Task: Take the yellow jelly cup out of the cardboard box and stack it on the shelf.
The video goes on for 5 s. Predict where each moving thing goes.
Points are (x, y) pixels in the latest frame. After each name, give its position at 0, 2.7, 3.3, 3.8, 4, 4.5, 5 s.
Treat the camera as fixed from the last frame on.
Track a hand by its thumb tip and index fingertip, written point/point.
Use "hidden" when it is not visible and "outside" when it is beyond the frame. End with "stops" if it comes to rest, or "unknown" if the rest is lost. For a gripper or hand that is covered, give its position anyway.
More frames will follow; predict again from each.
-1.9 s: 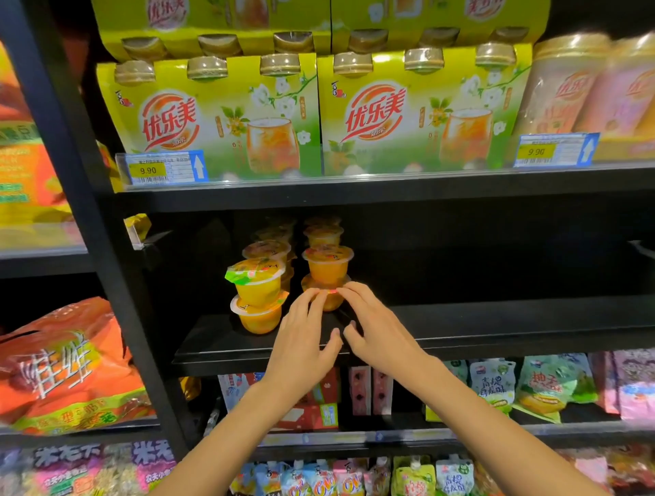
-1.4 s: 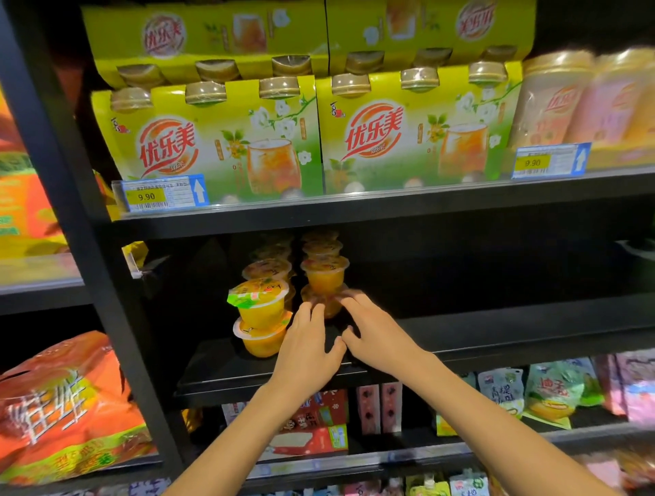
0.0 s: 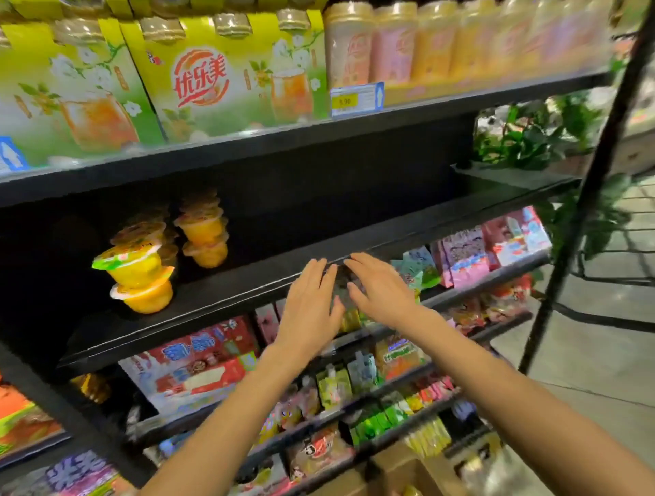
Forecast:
yellow jelly cup with green lid: hidden outside (363, 485) (380, 411) (377, 370) (308, 285) (231, 271)
yellow jelly cup with green lid: hidden outside (402, 467) (422, 392) (422, 346) (360, 236) (281, 223)
left hand: (338, 298)/(332, 266) outside outside/(359, 484) (389, 431)/(382, 406) (390, 393)/(378, 368) (328, 299)/(307, 277) (251, 280)/(229, 262)
right hand: (350, 284)/(348, 259) outside/(410, 492) (403, 469)/(403, 457) (424, 397)/(418, 377) (426, 354)/(419, 334) (370, 245)/(361, 222) (289, 226)/(280, 205)

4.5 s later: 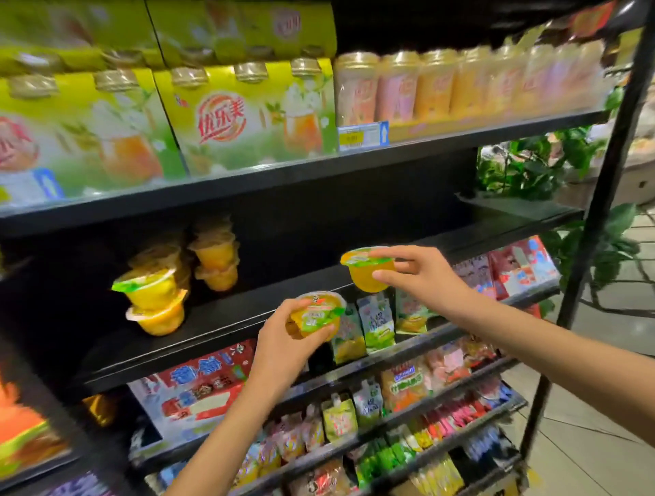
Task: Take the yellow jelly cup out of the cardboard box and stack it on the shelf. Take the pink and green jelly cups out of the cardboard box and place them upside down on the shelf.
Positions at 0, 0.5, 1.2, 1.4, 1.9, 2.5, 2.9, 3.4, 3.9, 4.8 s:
yellow jelly cup with green lid: (317, 315) (245, 299) (221, 301) stops
yellow jelly cup with green lid: (368, 269) (294, 254) (229, 267) (222, 272) (216, 268) (214, 267) (214, 267) stops
left hand: (337, 330)/(317, 307) (263, 308)/(243, 290) (238, 302)/(217, 285) (238, 298)/(214, 283) (233, 295)/(211, 280) (235, 297)/(210, 281) (234, 305)/(197, 278) (231, 326)/(192, 294) (302, 339)/(280, 302) (381, 465)/(367, 427)
right hand: (379, 278)/(370, 256) (301, 258)/(294, 238) (230, 268)/(224, 253) (226, 275)/(218, 260) (220, 276)/(213, 257) (218, 276)/(213, 255) (219, 278)/(216, 252) (253, 277)/(254, 246) (322, 309)/(317, 286) (420, 451)/(412, 418)

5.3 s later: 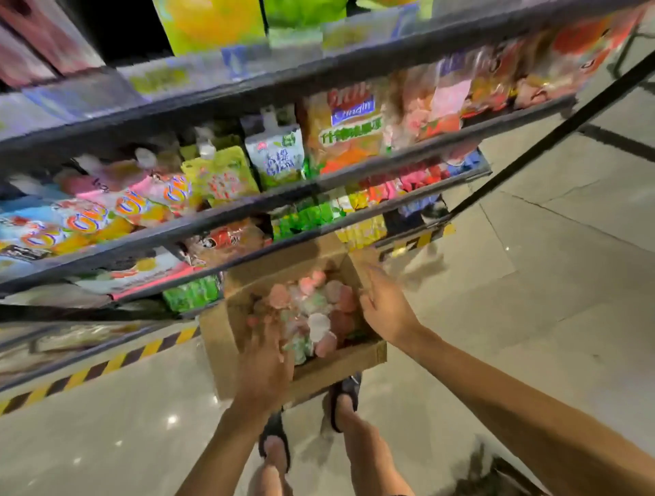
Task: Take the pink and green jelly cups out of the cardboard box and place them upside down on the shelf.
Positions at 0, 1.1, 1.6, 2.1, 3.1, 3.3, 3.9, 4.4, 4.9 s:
white translucent jelly cup: (318, 325) (317, 323) (295, 327) (243, 311) hidden hidden hidden hidden hidden
pink jelly cup: hidden (335, 320) (330, 315) (316, 275) hidden hidden hidden hidden hidden
left hand: (289, 345)/(281, 319) (319, 331)/(310, 333) (297, 329)/(289, 329) (250, 315)/(233, 284) unknown
right hand: (365, 294)/(359, 264) (340, 321)/(344, 317) (335, 315)/(334, 302) (329, 272)/(316, 243) unknown

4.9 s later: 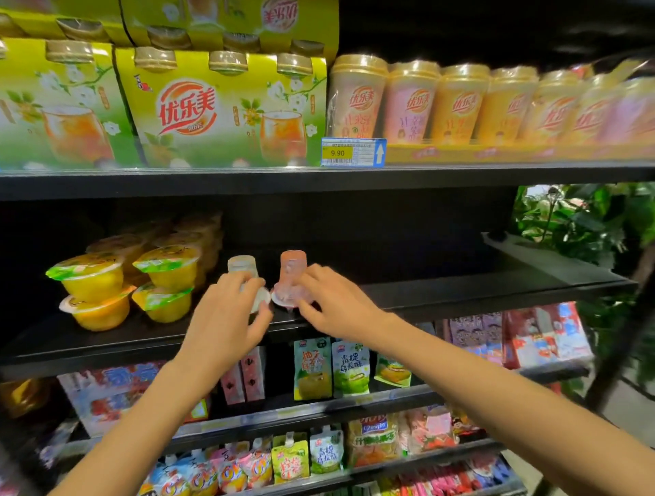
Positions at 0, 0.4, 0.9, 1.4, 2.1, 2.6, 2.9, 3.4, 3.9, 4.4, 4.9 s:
white translucent jelly cup: (245, 280) (242, 282) (240, 276) (240, 259) (238, 240) stops
pink jelly cup: (293, 279) (291, 279) (288, 272) (283, 257) (274, 240) stops
left hand: (265, 305)/(260, 288) (256, 331)/(251, 312) (256, 314)/(252, 298) (258, 286)/(248, 286) (254, 260)/(250, 257) (255, 254)/(257, 247) (260, 256)/(260, 248) (263, 266)/(258, 256) (257, 288)/(249, 280) (309, 333)/(301, 306) (323, 476)/(320, 433)
right hand: (300, 301)/(295, 284) (294, 312)/(292, 298) (285, 307)/(284, 291) (281, 287)/(285, 285) (277, 264)/(274, 254) (275, 260)/(272, 246) (275, 261)/(275, 245) (274, 261)/(274, 244) (285, 274)/(285, 258) (316, 322)/(317, 297) (350, 463)/(346, 428)

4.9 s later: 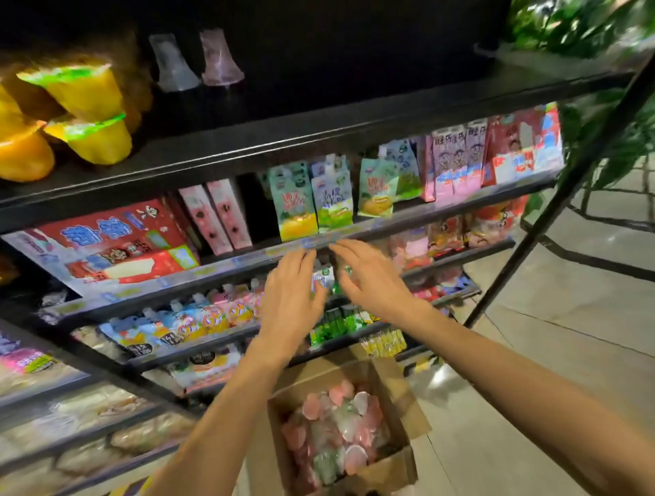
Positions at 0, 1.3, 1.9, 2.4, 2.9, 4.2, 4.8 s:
pink jelly cup: (354, 458) (354, 458) (351, 447) (348, 437) (331, 396) (373, 154) (410, 120)
green jelly cup: hidden (378, 432) (373, 424) (370, 418) (374, 379) (469, 135) (534, 90)
left hand: (319, 284)/(311, 253) (355, 458)/(351, 460) unknown
right hand: (343, 272)/(335, 247) (377, 427)/(380, 434) unknown

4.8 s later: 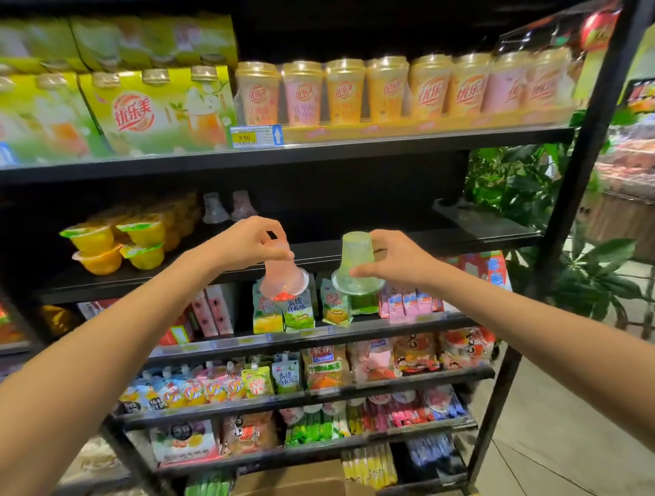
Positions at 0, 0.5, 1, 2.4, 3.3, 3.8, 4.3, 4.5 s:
pink jelly cup: (283, 274) (270, 245) (279, 230) (291, 223) (281, 211) (279, 205) stops
green jelly cup: (357, 265) (336, 238) (320, 224) (324, 217) (309, 206) (305, 201) stops
left hand: (295, 255)/(289, 245) (281, 229)/(274, 220) (287, 215)/(281, 210) (301, 254)/(293, 238) (290, 230)/(285, 222) (287, 222)/(283, 219) (286, 221)/(282, 211) (285, 221)/(280, 211)
right hand: (349, 273)/(356, 255) (329, 246)/(336, 231) (314, 228)/(321, 215) (333, 244)/(325, 229) (313, 225)/(312, 223) (305, 220)/(305, 215) stops

